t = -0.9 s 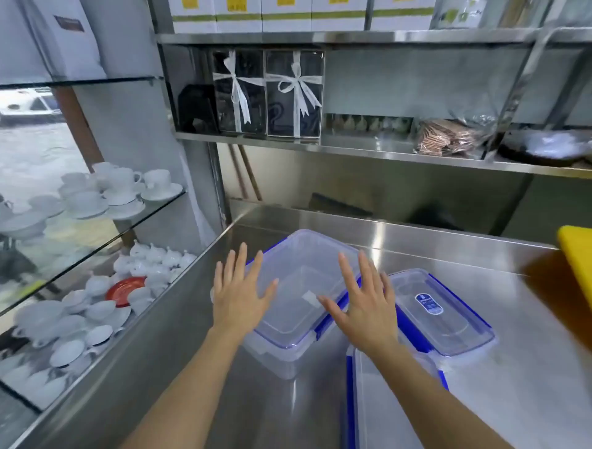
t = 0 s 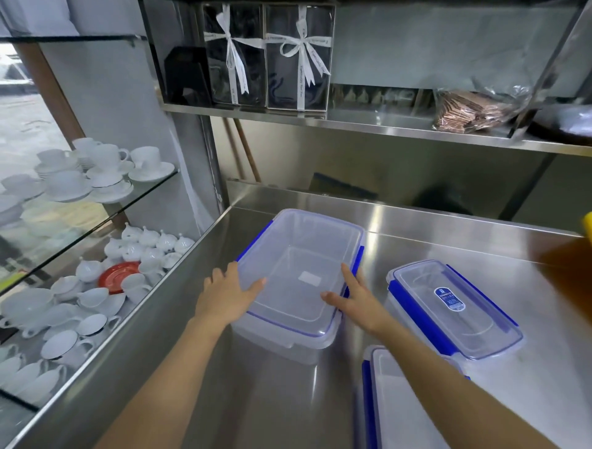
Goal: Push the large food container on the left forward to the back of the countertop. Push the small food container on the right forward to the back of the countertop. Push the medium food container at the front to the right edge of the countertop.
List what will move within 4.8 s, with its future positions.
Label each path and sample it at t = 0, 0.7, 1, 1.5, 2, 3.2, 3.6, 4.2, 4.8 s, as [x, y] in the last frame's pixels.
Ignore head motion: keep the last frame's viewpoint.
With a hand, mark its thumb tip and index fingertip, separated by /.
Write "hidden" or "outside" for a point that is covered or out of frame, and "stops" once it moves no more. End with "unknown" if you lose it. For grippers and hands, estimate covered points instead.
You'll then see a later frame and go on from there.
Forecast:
large clear food container with blue clips: [298, 278] [300, 256] [302, 239] [294, 239] stops
small clear food container with blue label: [451, 311] [451, 311] [451, 311] [451, 311] [446, 310] [413, 248] stops
medium clear food container with blue clips: [409, 409] [409, 409] [409, 409] [409, 409] [409, 409] [409, 409] [409, 409] [415, 444] [422, 432]
left hand: [265, 278]/[236, 262] [278, 298]/[260, 250] [283, 271]/[272, 242] [331, 253]/[322, 234] [453, 320]/[417, 308] [402, 289]/[400, 252] [421, 289]/[400, 256] [411, 410]/[379, 392] outside/[378, 369]
right hand: [320, 291]/[340, 259] [326, 311]/[330, 250] [325, 283]/[331, 240] [380, 272]/[388, 245] [458, 307]/[471, 286] [429, 276]/[435, 265] [430, 287]/[443, 259] [457, 426]/[451, 392] outside/[471, 385]

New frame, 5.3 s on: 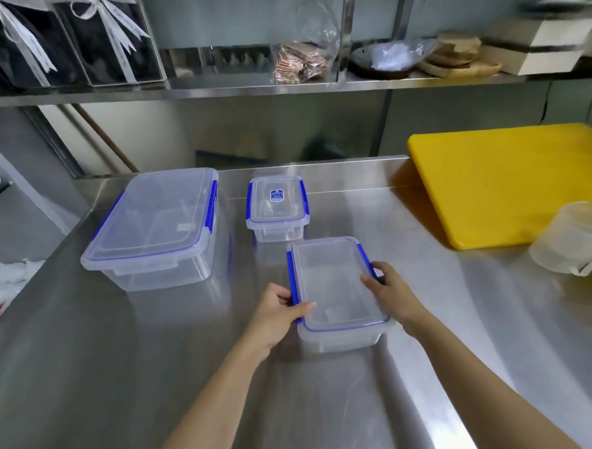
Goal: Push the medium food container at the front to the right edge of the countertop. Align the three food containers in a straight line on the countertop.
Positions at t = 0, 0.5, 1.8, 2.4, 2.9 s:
small clear food container with blue label: [278, 206] [278, 206] [278, 206] [281, 202] [277, 193]
medium clear food container with blue clips: [335, 290] [359, 230] [383, 193] stops
left hand: [313, 305]/[294, 298] [362, 249]/[342, 225] [362, 189]/[339, 174] [264, 204]/[256, 205] [212, 174]/[192, 163]
right hand: [362, 272]/[364, 263] [382, 219]/[389, 220] [390, 181]/[398, 170] [293, 207]/[300, 194] [251, 194]/[261, 184]

